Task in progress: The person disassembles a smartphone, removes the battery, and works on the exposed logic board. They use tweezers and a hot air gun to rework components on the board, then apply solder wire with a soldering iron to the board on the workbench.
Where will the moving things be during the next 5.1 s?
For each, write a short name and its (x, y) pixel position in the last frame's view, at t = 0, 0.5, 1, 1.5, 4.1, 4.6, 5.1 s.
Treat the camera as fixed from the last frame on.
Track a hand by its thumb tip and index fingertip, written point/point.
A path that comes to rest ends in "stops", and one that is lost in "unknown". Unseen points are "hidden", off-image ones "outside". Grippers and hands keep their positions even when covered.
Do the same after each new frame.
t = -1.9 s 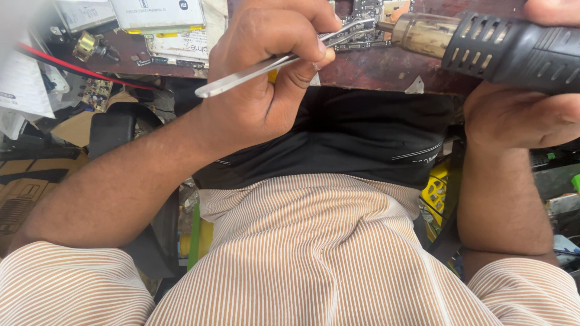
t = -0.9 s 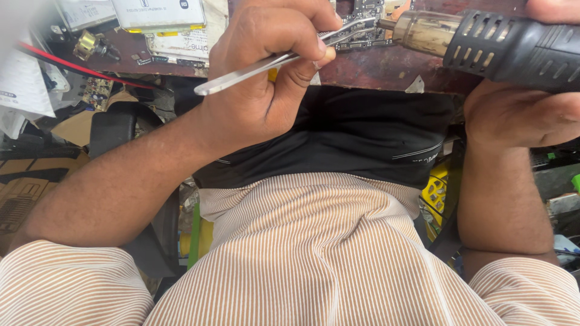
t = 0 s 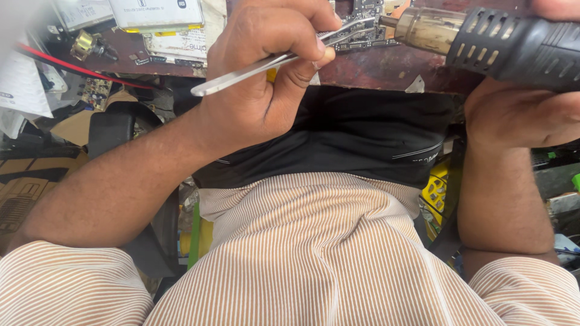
metal tweezers: (279, 60) (278, 61) (278, 63) (280, 62) (292, 47) (290, 47) (295, 48)
hot air gun: (515, 48) (510, 54) (514, 54) (520, 64) hidden hidden hidden
left hand: (322, 47)/(310, 51) (321, 48)/(309, 52) (321, 49)/(308, 46) (322, 52)/(306, 44) (323, 43)/(312, 34) stops
right hand: outside/(549, 20) outside/(545, 25) outside/(542, 20) (555, 122)/outside unknown

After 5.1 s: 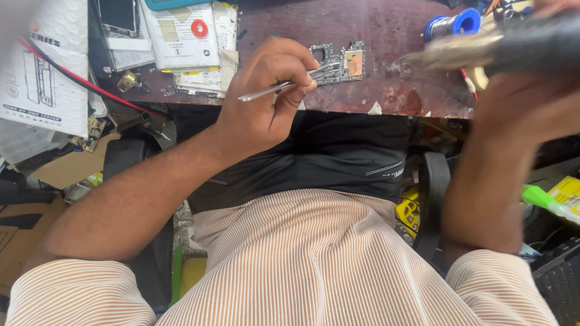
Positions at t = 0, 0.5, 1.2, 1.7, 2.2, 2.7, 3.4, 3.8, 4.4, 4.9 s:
metal tweezers: (286, 84) (281, 90) (277, 97) (278, 95) (280, 94) (278, 93) stops
hot air gun: hidden (465, 91) (452, 92) (449, 87) (449, 86) (452, 84) (454, 83) (453, 83) (450, 83) (455, 82)
left hand: (307, 81)/(301, 73) (305, 86)/(297, 79) (303, 91)/(291, 85) stops

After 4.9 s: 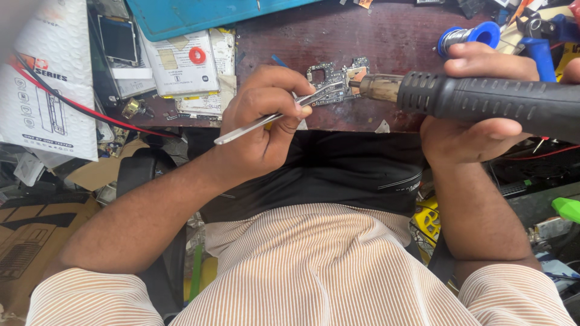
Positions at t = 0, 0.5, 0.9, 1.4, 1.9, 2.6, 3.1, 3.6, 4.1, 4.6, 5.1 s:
metal tweezers: (276, 115) (269, 111) (273, 109) (276, 113) (276, 113) (218, 112) (82, 18) (109, 7) (123, 22) (124, 18) (107, 70)
hot air gun: (471, 99) (476, 97) (481, 98) (487, 93) (486, 97) (489, 99) (486, 97) (483, 97) (477, 98) stops
left hand: (304, 109)/(293, 105) (300, 105)/(282, 101) (301, 105)/(285, 102) (302, 107)/(287, 103) (305, 109)/(289, 105) (248, 109)/(221, 102) outside outside outside outside (178, 31)/(111, 34)
right hand: (507, 142)/(497, 58) (508, 132)/(528, 49) (522, 138)/(487, 61) (544, 132)/(486, 62) (544, 139)/(489, 68) (545, 137)/(495, 65) (539, 133)/(494, 62) (536, 134)/(494, 62) (534, 135)/(493, 62) (525, 135)/(492, 59) (530, 133)/(492, 57)

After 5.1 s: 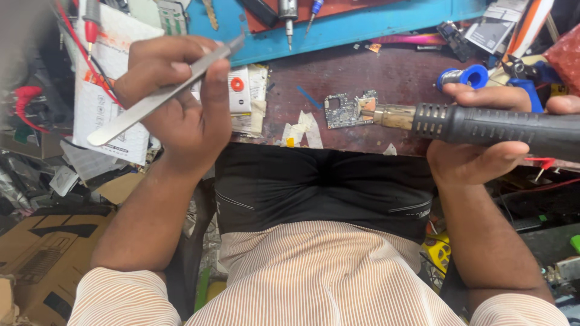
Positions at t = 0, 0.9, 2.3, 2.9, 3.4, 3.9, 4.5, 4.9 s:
metal tweezers: (172, 91) (265, 93) (260, 122) (268, 123) (265, 116) (324, 169) (498, 193) (455, 179)
hot air gun: (476, 126) (488, 135) hidden hidden hidden hidden hidden hidden
left hand: (227, 64)/(180, 65) (290, 105)/(275, 79) (270, 118)/(265, 101) (284, 123)/(278, 108) (276, 118)/(268, 99) (331, 190)/(337, 169) (331, 142)/(325, 105) (325, 138)/(320, 93)
right hand: (524, 160)/(488, 94) (539, 170)/(491, 110) unknown

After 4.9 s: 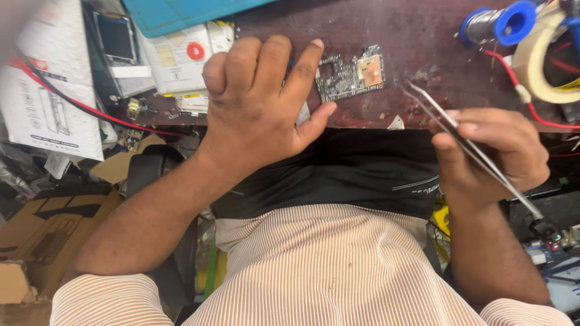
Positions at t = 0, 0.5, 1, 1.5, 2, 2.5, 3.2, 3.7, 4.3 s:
metal tweezers: (473, 151) (472, 178) (467, 167) (465, 168) (447, 163) (435, 154) (548, 178) (433, 184) (491, 121)
smartphone logic board: (350, 75) (352, 76) (355, 80) (352, 79) (349, 79) (348, 80) (343, 81) (333, 80) (349, 75)
left hand: (318, 109)/(307, 54) (305, 108)/(306, 58) (303, 109)/(309, 63) (305, 112)/(306, 61) (311, 111)/(306, 59) (315, 106)/(308, 62) (313, 108)/(305, 61) (306, 108)/(293, 62) (329, 104)/(314, 54)
right hand: (430, 135)/(461, 131) (434, 168)/(467, 162) (437, 158)/(466, 154) (426, 152)/(458, 149) (411, 139)/(438, 138) (398, 135)/(424, 136) (556, 227)/(517, 170) (399, 175)/(420, 170) (454, 122)/(490, 94)

